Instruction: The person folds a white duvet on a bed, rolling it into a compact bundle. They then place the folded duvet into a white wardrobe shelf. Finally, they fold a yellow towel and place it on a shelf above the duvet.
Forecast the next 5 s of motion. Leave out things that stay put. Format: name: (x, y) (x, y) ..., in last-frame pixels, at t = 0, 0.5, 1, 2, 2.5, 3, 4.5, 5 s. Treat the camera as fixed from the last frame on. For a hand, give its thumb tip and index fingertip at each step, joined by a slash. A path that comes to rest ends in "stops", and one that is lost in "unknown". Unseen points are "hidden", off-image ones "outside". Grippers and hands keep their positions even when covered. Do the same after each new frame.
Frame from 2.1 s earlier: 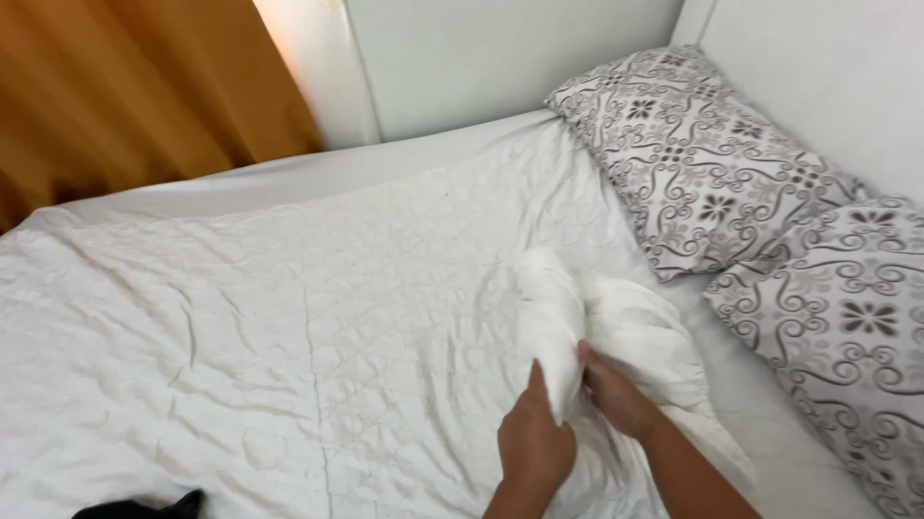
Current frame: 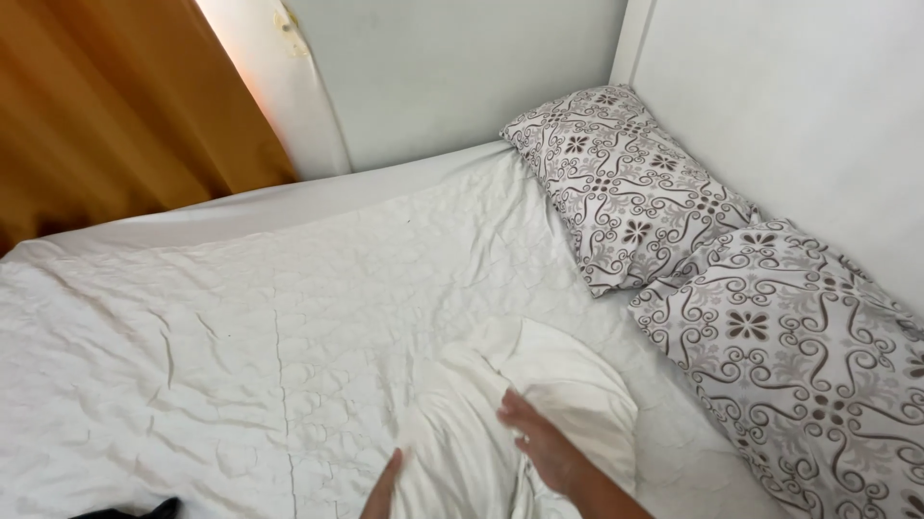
rolled white duvet: (513, 425) (538, 426) (594, 435) (520, 487) (549, 453) outside hidden hidden
right hand: (508, 414)/(508, 395) (563, 406)/(553, 406) (642, 457)/(645, 458) (560, 476)/(543, 481) (595, 439)/(589, 413) outside/(856, 483) unknown

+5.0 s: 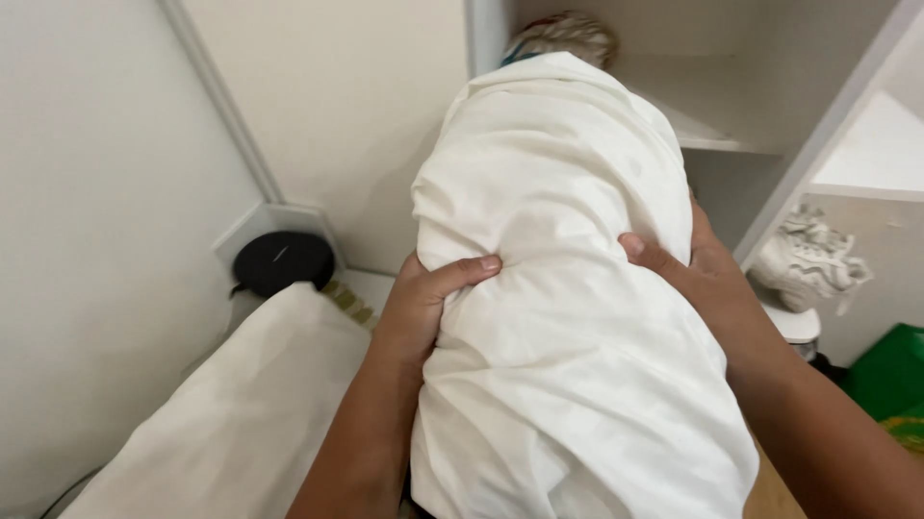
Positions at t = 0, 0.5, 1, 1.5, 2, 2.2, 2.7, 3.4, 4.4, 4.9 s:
rolled white duvet: (563, 296) (643, 184) (660, 126) (658, 118) (665, 118) (661, 117) (661, 110) (666, 104) (672, 97) (673, 97)
left hand: (496, 262)/(491, 229) (600, 149)/(584, 136) (613, 98)/(602, 92) (616, 97)/(614, 103) (627, 107)/(605, 107) (619, 101)/(594, 98) (626, 166)/(640, 108) (623, 154)/(617, 106) (615, 154)/(592, 127) (600, 163)/(576, 119)
right hand: (626, 237)/(655, 182) (697, 124)/(722, 91) (705, 56)/(749, 31) (681, 71)/(716, 29) (649, 124)/(667, 104) (648, 127)/(667, 108) (655, 135)/(683, 118) (648, 142)/(684, 108) (649, 135)/(687, 100) (639, 159)/(661, 95)

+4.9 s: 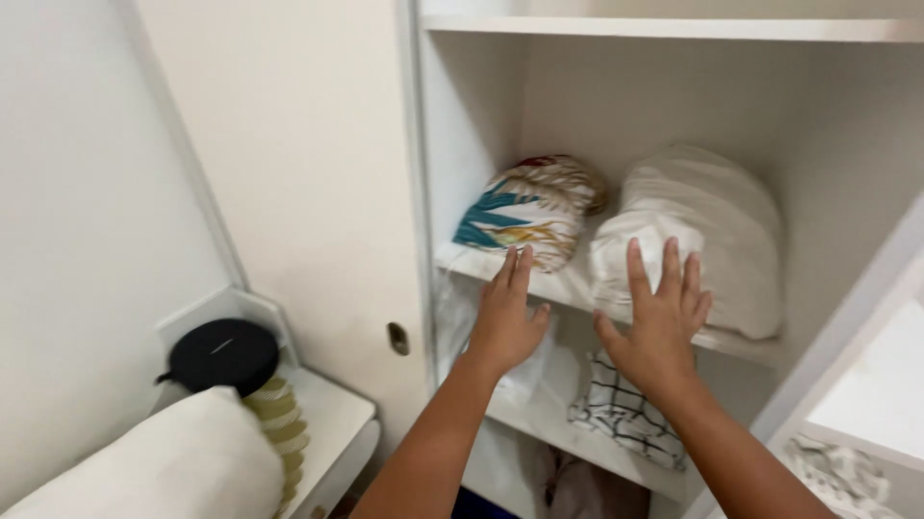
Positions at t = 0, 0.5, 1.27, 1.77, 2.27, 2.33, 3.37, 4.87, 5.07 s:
folded white blanket: (159, 469) (159, 469) (159, 469) (147, 518) (141, 514) outside (120, 483) (317, 414) (367, 395)
left hand: (546, 312)/(524, 250) (232, 403)/(184, 337) outside outside outside outside (61, 463)/(109, 435) (226, 419)/(285, 408) (260, 407)/(322, 393)
right hand: (595, 321)/(632, 246) (321, 402)/(300, 322) outside/(77, 473) outside/(214, 486) unknown

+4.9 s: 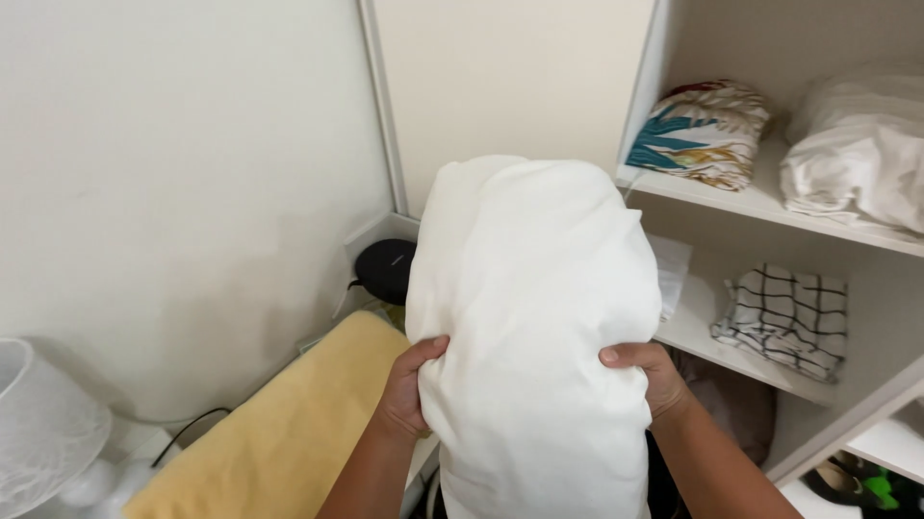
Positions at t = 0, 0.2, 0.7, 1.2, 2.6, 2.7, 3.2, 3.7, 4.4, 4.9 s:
folded white blanket: (534, 339) (575, 325) (689, 275) (776, 236) (742, 168) (741, 165) (709, 183) (715, 143) (736, 153) (701, 167)
left hand: (444, 339)/(479, 336) (482, 329)/(514, 324) (606, 276)/(609, 274) (660, 284)/(651, 264) (650, 175)/(664, 159) (653, 168)/(666, 154) (649, 162)/(653, 155) (679, 111)/(670, 111) (708, 91)/(687, 76) (741, 155)/(723, 137)
right hand: (607, 355)/(568, 329) (656, 353)/(619, 326) (802, 288)/(748, 270) (873, 211)/(825, 205) (819, 203)/(799, 220) (815, 204)/(781, 225) (768, 228)/(720, 236) (795, 164)/(817, 129) (787, 174)/(809, 163) (736, 184)/(786, 142)

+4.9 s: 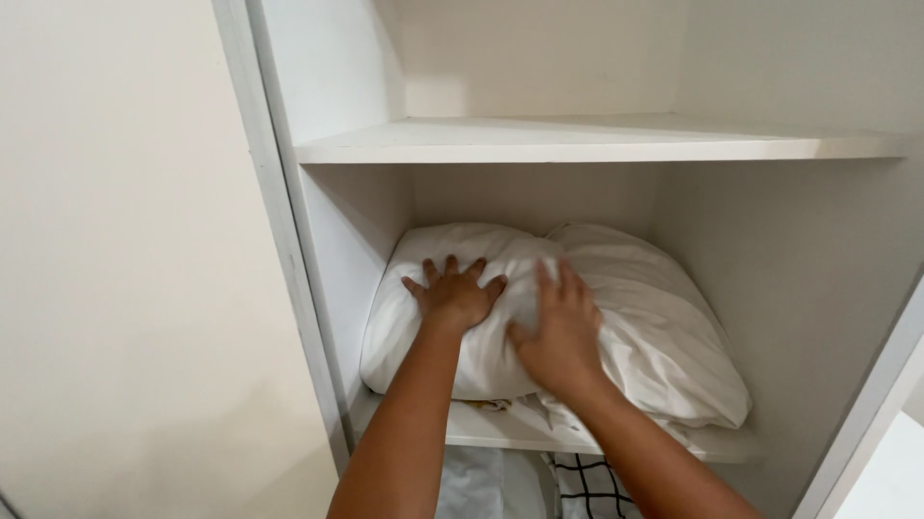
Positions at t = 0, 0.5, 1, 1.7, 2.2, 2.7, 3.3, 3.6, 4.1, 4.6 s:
folded white blanket: (462, 310) (468, 316) (463, 318) (467, 316) (460, 320) (464, 321) (465, 314) (404, 329) stops
left hand: (504, 282)/(481, 259) (491, 285)/(475, 266) (483, 298)/(477, 278) (466, 316)/(456, 290) (450, 334)/(441, 309) (452, 337)/(436, 320) (446, 344)/(431, 316) (431, 386)/(407, 342) outside/(264, 506) outside
right hand: (506, 330)/(540, 265) (455, 403)/(483, 285) (457, 404)/(488, 293) (456, 390)/(485, 305) (457, 395)/(480, 317) (464, 372)/(500, 310) (478, 387)/(501, 314) (483, 399)/(502, 321) outside/(405, 427) outside

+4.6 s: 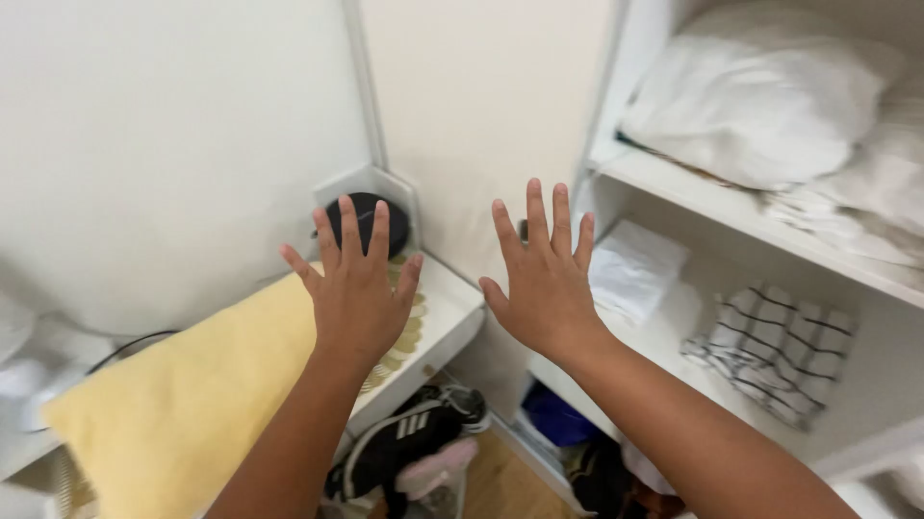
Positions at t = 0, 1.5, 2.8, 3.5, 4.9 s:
folded yellow towel: (195, 404) (195, 404) (249, 391) (249, 395) (239, 402)
left hand: (415, 260)/(378, 206) (222, 385)/(197, 344) (269, 379)/(239, 353) (263, 383)/(249, 369) (252, 382)/(240, 374)
right hand: (483, 283)/(499, 203) (262, 406)/(273, 348) (297, 400)/(308, 361) (301, 404)/(309, 366) (301, 399)/(312, 409)

